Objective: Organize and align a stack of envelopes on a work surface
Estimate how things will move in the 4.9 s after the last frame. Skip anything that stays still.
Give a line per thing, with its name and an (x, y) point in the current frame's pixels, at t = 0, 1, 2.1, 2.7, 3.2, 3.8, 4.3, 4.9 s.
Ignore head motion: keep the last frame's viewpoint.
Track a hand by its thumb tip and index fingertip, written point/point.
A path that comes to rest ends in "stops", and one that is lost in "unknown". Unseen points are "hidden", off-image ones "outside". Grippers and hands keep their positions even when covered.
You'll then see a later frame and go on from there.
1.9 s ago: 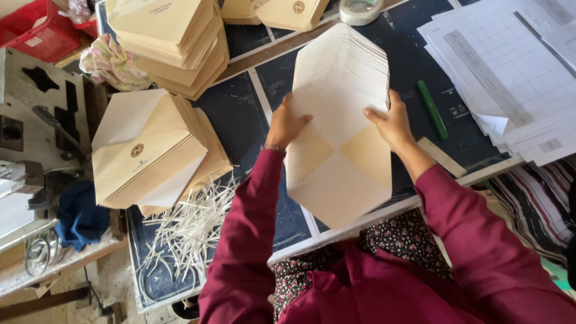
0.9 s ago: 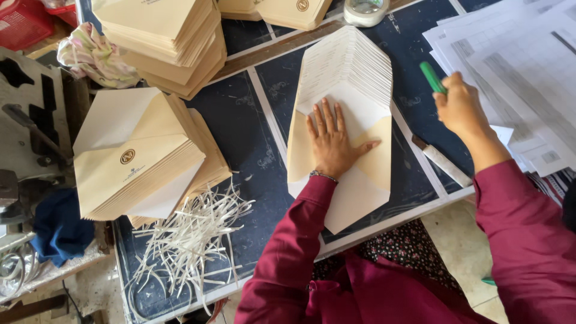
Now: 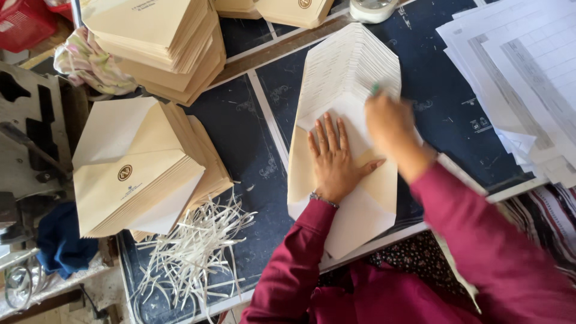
stack of open white and cream envelopes: (345, 140) (343, 153) (341, 161) (341, 164) (341, 165) (340, 172) stops
green pen-shaped tool: (382, 106) (378, 142) (378, 168) (326, 159) (317, 137) (370, 183) (367, 208) (395, 150)
left hand: (379, 176)/(340, 127) (377, 193)/(338, 146) (377, 211)/(336, 161) (375, 221)/(338, 181) (379, 226)/(341, 182) (377, 231)/(335, 179) (372, 236)/(333, 185) (374, 240)/(332, 190)
right hand: (376, 115)/(379, 113) (373, 150)/(376, 146) (379, 183)/(376, 176) (326, 165)/(322, 158) (317, 149)/(315, 135) (375, 194)/(368, 174) (373, 221)/(363, 201) (397, 178)/(392, 160)

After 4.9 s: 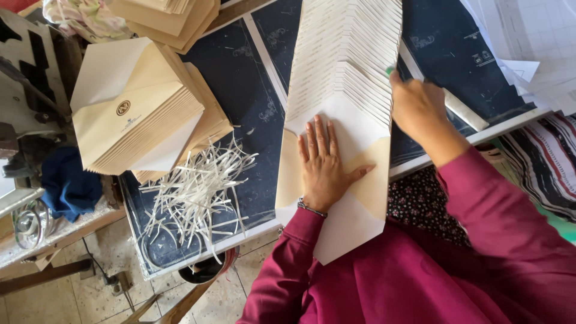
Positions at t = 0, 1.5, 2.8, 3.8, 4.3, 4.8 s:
stack of open white and cream envelopes: (340, 108) (335, 117) (335, 125) (342, 136) (337, 138) (335, 134)
green pen-shaped tool: (396, 81) (368, 158) (388, 79) (378, 182) (457, 31) (472, 29)
left hand: (374, 175)/(331, 128) (369, 188)/(327, 138) (372, 199)/(328, 147) (348, 127)/(325, 94) (361, 123)/(328, 86) (359, 124)/(324, 87)
right hand: (398, 113)/(393, 96) (379, 172)/(372, 165) (389, 95)/(386, 85) (383, 197)/(367, 184) (441, 48)/(445, 32) (373, 16)/(394, 15)

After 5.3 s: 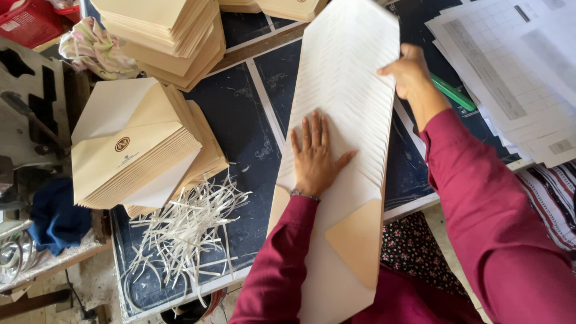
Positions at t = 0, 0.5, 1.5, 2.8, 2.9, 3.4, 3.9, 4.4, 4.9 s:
stack of open white and cream envelopes: (335, 167) (342, 145) (345, 146) (344, 151) stops
left hand: (356, 157)/(323, 121) (365, 139)/(331, 103) (345, 131)/(332, 106) (359, 134)/(335, 106) stops
right hand: (374, 81)/(381, 57) (407, 82)/(404, 76) (400, 134)/(393, 124) (387, 88)/(381, 85) (387, 89)/(380, 85) (388, 73)/(388, 65) (387, 71)/(384, 60) (385, 76)/(381, 65) (386, 69)/(388, 59)

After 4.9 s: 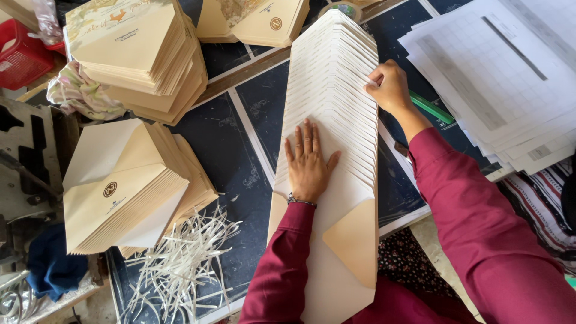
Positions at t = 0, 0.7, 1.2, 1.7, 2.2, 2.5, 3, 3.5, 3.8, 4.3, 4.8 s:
small knife with white handle: (403, 152) (403, 152) (403, 152) (403, 152) (403, 152) (405, 166) (370, 123) (367, 123) (368, 124) (387, 134) (401, 137)
left hand: (341, 156)/(316, 130) (341, 155)/(315, 128) (341, 156)/(314, 128) (342, 157)/(314, 130) (351, 163)/(326, 129) (349, 162)/(343, 134) (351, 165)/(342, 135) (350, 165)/(340, 136) (349, 167)/(340, 138) (330, 159)/(319, 133) (306, 163)/(309, 134)
right hand: (363, 87)/(364, 78) (359, 86)/(363, 76) (358, 80)/(364, 69) (354, 87)/(358, 77) (414, 160)/(421, 145) (417, 165)/(426, 157) (370, 124)/(372, 115) (364, 121)/(365, 111) (364, 123)/(362, 115) (380, 134)/(379, 135) (399, 135)/(403, 126)

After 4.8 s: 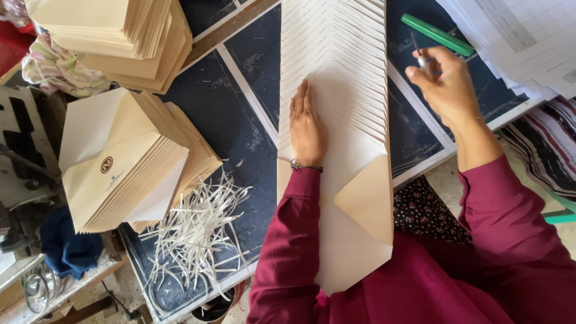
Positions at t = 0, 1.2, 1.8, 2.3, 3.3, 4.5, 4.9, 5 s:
small knife with white handle: (423, 61) (378, 51) (373, 23) outside hidden (262, 65) (259, 61) (259, 58)
left hand: (308, 120)/(310, 87) (362, 123)/(340, 86) (362, 123)/(340, 88) (360, 123)/(337, 84) (360, 123)/(337, 85) (353, 123)/(343, 105) stops
right hand: (411, 76)/(415, 64) (380, 72)/(380, 48) (370, 43)/(375, 18) (369, 14)/outside outside (313, 78)/(299, 59) (310, 76)/(297, 54) (304, 73)/(296, 49)

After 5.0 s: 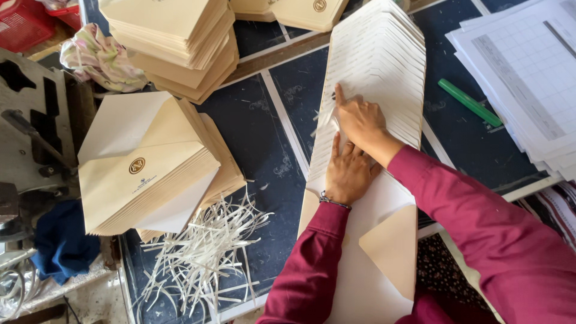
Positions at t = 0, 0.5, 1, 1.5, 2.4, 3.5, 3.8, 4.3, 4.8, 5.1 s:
small knife with white handle: (340, 100) (344, 94) (343, 83) (344, 65) hidden (422, 59) (399, 53) (401, 114) (404, 188) (403, 187)
small bunch of white paper strips: (328, 115) (327, 109) (327, 98) (325, 73) (439, 32) (405, 64) (377, 55) (432, 38) (408, 193) (412, 190)
left hand: (386, 170)/(375, 151) (384, 170)/(376, 147) (387, 169)/(378, 141) (387, 169)/(378, 137) (389, 166)/(379, 133) (388, 170)/(374, 135) (390, 170)/(377, 135) (387, 169)/(374, 134) (385, 164)/(372, 132) (379, 200)/(365, 168)
right hand: (344, 115)/(339, 91) (350, 107)/(343, 84) (352, 95)/(344, 74) (352, 73)/(346, 54) (449, 23)/(446, 21) (420, 64)/(420, 53) (405, 68)/(402, 48) (456, 41)/(441, 31) (414, 192)/(399, 202) (415, 188)/(392, 205)

